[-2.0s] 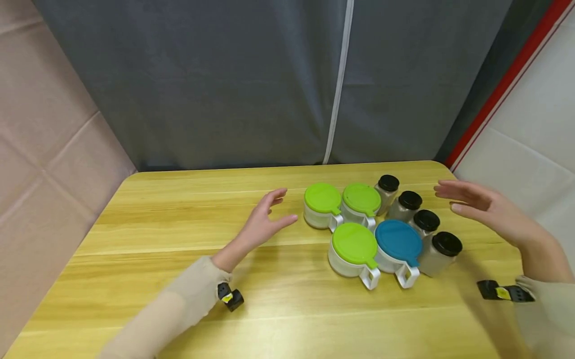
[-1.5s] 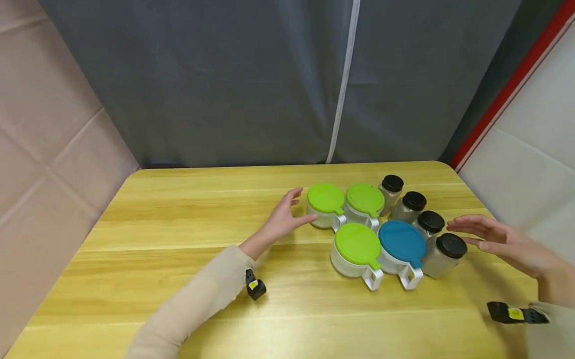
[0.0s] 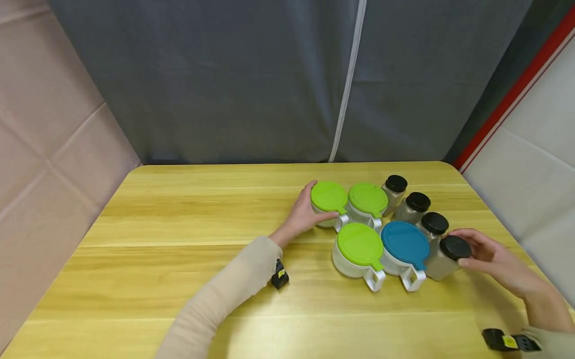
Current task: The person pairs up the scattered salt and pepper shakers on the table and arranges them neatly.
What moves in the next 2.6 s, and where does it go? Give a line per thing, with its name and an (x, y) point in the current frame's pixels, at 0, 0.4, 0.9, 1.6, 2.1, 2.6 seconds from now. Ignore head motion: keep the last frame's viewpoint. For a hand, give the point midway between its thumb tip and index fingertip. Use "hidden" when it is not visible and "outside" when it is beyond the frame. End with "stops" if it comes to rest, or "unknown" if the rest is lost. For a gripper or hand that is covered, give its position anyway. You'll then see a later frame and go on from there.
white seasoning pot with green lid: (329, 203) (328, 204) (318, 207) (280, 221) (240, 211) (215, 195)
glass shaker with black cap: (447, 257) (448, 258) (449, 256) (473, 248) (501, 219) (487, 176)
left hand: (327, 197) (327, 197) (317, 201) (277, 214) (236, 202) (209, 186)
right hand: (458, 248) (457, 249) (461, 247) (489, 235) (527, 203) (510, 154)

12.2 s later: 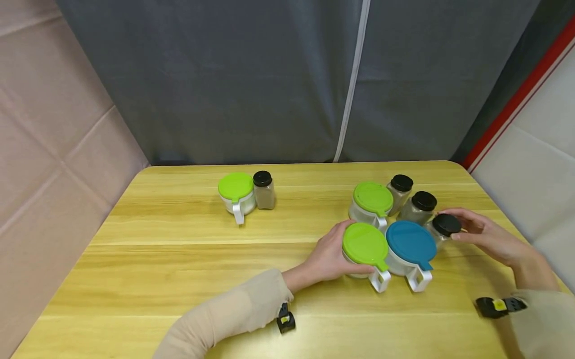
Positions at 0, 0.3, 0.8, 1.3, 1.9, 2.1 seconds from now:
white seasoning pot with green lid: (365, 250) (362, 253) (345, 254) (318, 239) (297, 222) (292, 219)
glass shaker with black cap: (442, 232) (444, 234) (452, 233) (465, 223) (463, 203) (448, 198)
left hand: (365, 246) (365, 249) (346, 249) (318, 233) (295, 215) (291, 211)
right hand: (450, 225) (452, 226) (464, 222) (479, 210) (477, 187) (463, 180)

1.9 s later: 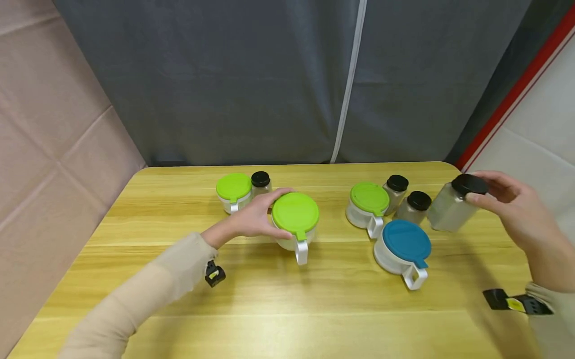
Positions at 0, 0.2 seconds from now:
glass shaker with black cap: (456, 202) (442, 197)
right hand: (470, 186) (457, 180)

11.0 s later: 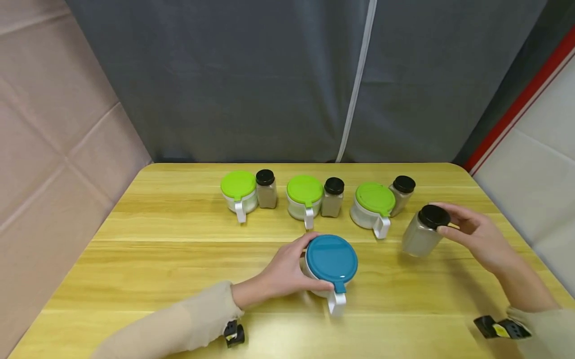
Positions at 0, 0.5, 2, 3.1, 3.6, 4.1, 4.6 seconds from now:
white seasoning pot with blue lid: (330, 265) (295, 262) (223, 246) (223, 242) stops
glass shaker with black cap: (425, 230) (409, 241) (333, 255) (275, 244) (265, 240) (258, 239) (256, 240)
left hand: (328, 261) (292, 258) (217, 242) (216, 235) (216, 236) unknown
right hand: (438, 219) (421, 229) (337, 244) (275, 233) (263, 230) (255, 231) (252, 231)

